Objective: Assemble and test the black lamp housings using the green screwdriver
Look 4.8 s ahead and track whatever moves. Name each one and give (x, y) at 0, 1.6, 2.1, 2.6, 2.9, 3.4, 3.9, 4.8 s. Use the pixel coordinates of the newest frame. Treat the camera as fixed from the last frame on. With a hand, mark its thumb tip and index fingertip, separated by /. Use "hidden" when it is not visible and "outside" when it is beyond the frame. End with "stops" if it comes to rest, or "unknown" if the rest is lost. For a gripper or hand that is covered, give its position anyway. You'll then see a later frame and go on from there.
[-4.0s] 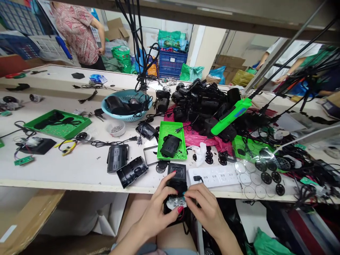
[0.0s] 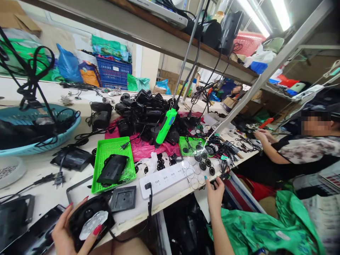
black lamp housing with faceted lens: (91, 222) (93, 210) stops
clear plastic sheet of black discs: (199, 170) (192, 176) (193, 183) (196, 183) (198, 181) (193, 188) (197, 190) (182, 162)
black perforated disc: hidden hidden hidden (211, 189) (213, 190) (203, 193) (206, 197) hidden
left hand: (99, 221)/(73, 203) (188, 207)/(196, 184) (184, 212)/(198, 181) (186, 211)/(199, 180) (187, 210)/(199, 180) (191, 216)/(199, 181) (190, 210)/(200, 183) (189, 151)/(189, 143)

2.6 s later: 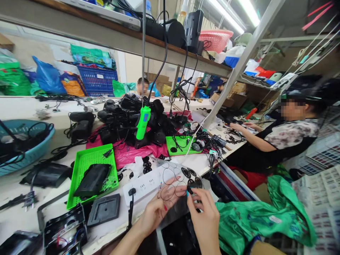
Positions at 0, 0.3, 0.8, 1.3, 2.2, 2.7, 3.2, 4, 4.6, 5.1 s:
black lamp housing with faceted lens: (66, 230) (66, 230) (66, 230) (66, 230) (66, 230) (66, 230) (66, 230) (66, 230) (53, 251) (54, 248)
clear plastic sheet of black discs: (180, 183) (182, 180) (177, 188) (180, 189) (167, 164) (174, 142) (173, 149) stops
black perforated disc: (191, 186) (193, 187) (185, 192) (191, 195) hidden hidden (192, 193) (93, 238) (36, 244) outside
left hand: (166, 213)/(178, 180) (166, 212)/(179, 180) (171, 218)/(180, 181) (171, 212)/(181, 182) (171, 151)/(172, 143) (163, 144)/(160, 132) (169, 179)/(172, 160) (91, 253)/(94, 223) (43, 241)/(45, 231) outside/(41, 245)
right hand: (191, 195)/(191, 191) (192, 197)/(191, 192) (194, 198)/(191, 198) (198, 199)/(197, 200) unknown

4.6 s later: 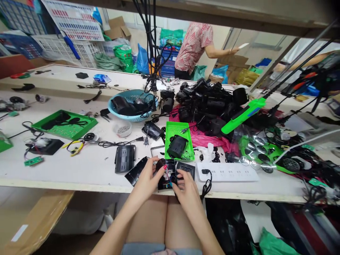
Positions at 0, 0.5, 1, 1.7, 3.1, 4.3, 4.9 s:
black lamp housing with faceted lens: (167, 175) (170, 174) (169, 177) (170, 177) (173, 182) stops
black perforated disc: (160, 166) (162, 172) (165, 176) (169, 180) (173, 187) stops
left hand: (165, 166)/(161, 161) (166, 177)/(164, 168) (159, 177)/(160, 169) (171, 187)/(172, 172) (174, 191)/(176, 178) (175, 196)/(177, 182) (167, 193)/(174, 193)
right hand: (175, 183)/(175, 172) (177, 185)/(178, 170) (178, 186)/(178, 173) (178, 186)/(179, 175) (186, 195)/(180, 190) (185, 192)/(178, 191) (188, 192)/(180, 190)

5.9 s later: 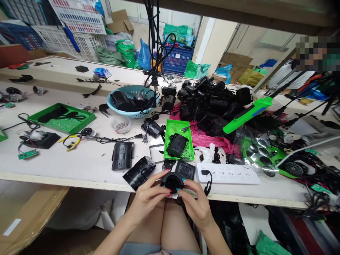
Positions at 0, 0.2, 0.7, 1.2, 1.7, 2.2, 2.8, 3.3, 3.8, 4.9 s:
green electric screwdriver: (247, 115) (247, 115) (247, 115) (247, 115) (247, 115) (247, 115) (240, 130) (239, 139) (219, 138) (239, 142)
right hand: (186, 194)/(178, 192) (186, 194)/(177, 193) (179, 197)/(177, 190) (179, 196)/(178, 189) (179, 195)/(177, 187) (255, 124)/(267, 113) (236, 125)/(227, 126) (257, 144)/(224, 134) (237, 139)/(209, 131) (265, 150)/(227, 137)

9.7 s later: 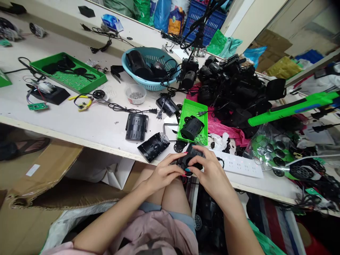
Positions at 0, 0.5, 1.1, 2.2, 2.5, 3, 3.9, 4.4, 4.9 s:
green electric screwdriver: (292, 108) (292, 108) (292, 108) (311, 127) hidden hidden (268, 144) (282, 147) (301, 134)
left hand: (181, 171)/(185, 175) (181, 172)/(185, 176) (181, 170)/(185, 174) (177, 167)/(183, 172) (180, 169)/(184, 173) (181, 170)/(185, 173) (188, 185)/(190, 154) (190, 182)/(189, 154) (182, 161)/(188, 158)
right hand: (191, 166)/(190, 167) (190, 166)/(185, 156) (190, 164)/(184, 157) (272, 124)/(270, 118) unknown

